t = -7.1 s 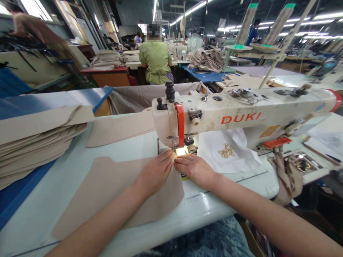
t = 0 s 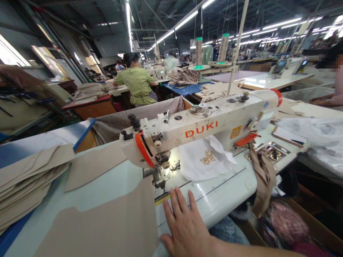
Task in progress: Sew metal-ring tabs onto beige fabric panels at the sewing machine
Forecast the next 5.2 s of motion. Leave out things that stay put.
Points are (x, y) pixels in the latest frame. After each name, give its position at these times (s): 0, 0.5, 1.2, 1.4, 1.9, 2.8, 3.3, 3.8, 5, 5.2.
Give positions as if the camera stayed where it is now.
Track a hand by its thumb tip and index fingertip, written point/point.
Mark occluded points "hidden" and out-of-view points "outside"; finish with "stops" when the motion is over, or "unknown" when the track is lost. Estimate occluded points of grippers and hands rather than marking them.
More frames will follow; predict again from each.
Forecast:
small beige fabric tab: hidden hidden (168, 202) (159, 201) (156, 204) (161, 209) (153, 223) (150, 230) (154, 225) (156, 221)
small gold metal ring: hidden hidden hidden hidden hidden (165, 210) (154, 224) (154, 226) (151, 229) (150, 225)
right hand: (154, 238)/(162, 202) (157, 239)/(162, 202) (177, 196)/(173, 200) (200, 165)/(196, 166) (203, 160)/(202, 164) (164, 212)/(166, 208) (154, 224)/(158, 221) (150, 227)/(159, 223) (157, 225)/(158, 229) (159, 223)/(159, 228)

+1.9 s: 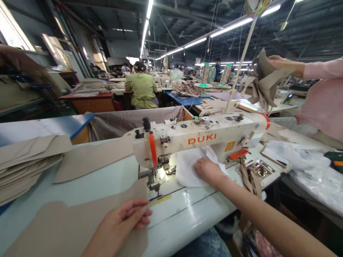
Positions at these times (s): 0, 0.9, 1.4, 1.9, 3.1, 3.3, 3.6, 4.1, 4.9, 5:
beige fabric panel: (83, 227) (83, 227) (83, 227) (83, 227) (83, 227) (83, 227) (83, 227) (83, 227) outside outside
small beige fabric tab: (152, 203) (158, 208) (149, 220) (146, 227) (150, 221) (152, 219) (151, 223) (152, 224) (147, 200) (146, 197)
small gold metal ring: hidden (163, 208) (150, 221) (150, 224) (147, 225) (146, 222) (147, 223) (148, 225) (142, 202) (141, 198)
left hand: (148, 206)/(148, 206) (155, 212)/(158, 210) (152, 218)/(149, 222) (153, 224)/(149, 224) (150, 226)/(140, 231) (153, 224)/(144, 223) (152, 223)/(140, 226) (151, 226)/(139, 230) (142, 208)/(145, 190) (142, 209)/(143, 190)
right hand: (199, 168)/(197, 172) (162, 209)/(163, 207) (152, 220)/(154, 219) (148, 223)/(153, 222) (154, 221)/(154, 226) (155, 221)/(154, 226) (155, 221)/(158, 224) (151, 223)/(154, 232) (151, 200)/(151, 201) (149, 197)/(148, 198)

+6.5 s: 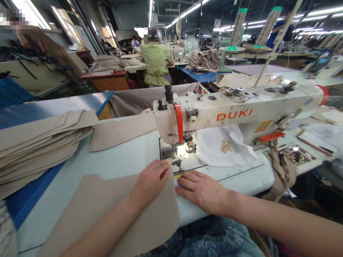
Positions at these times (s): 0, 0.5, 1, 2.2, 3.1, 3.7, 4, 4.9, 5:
beige fabric panel: (113, 212) (114, 209) (115, 205) (116, 206) (117, 205) (133, 185) (133, 182) (131, 189) (130, 189)
left hand: (168, 168)/(170, 172) (168, 168)/(171, 172) (168, 169)/(171, 172) (170, 168)/(171, 171) (169, 167)/(173, 168) (175, 153)/(178, 154) (175, 151)/(177, 153) (173, 154)/(177, 154) (173, 156)/(177, 154)
right hand: (184, 198)/(176, 192) (172, 191)/(174, 190) (171, 190)/(173, 191) (172, 183)/(171, 181) (174, 178)/(173, 176) (179, 162)/(178, 162) (179, 162)/(178, 162) (179, 167)/(177, 166) (179, 168)/(177, 166)

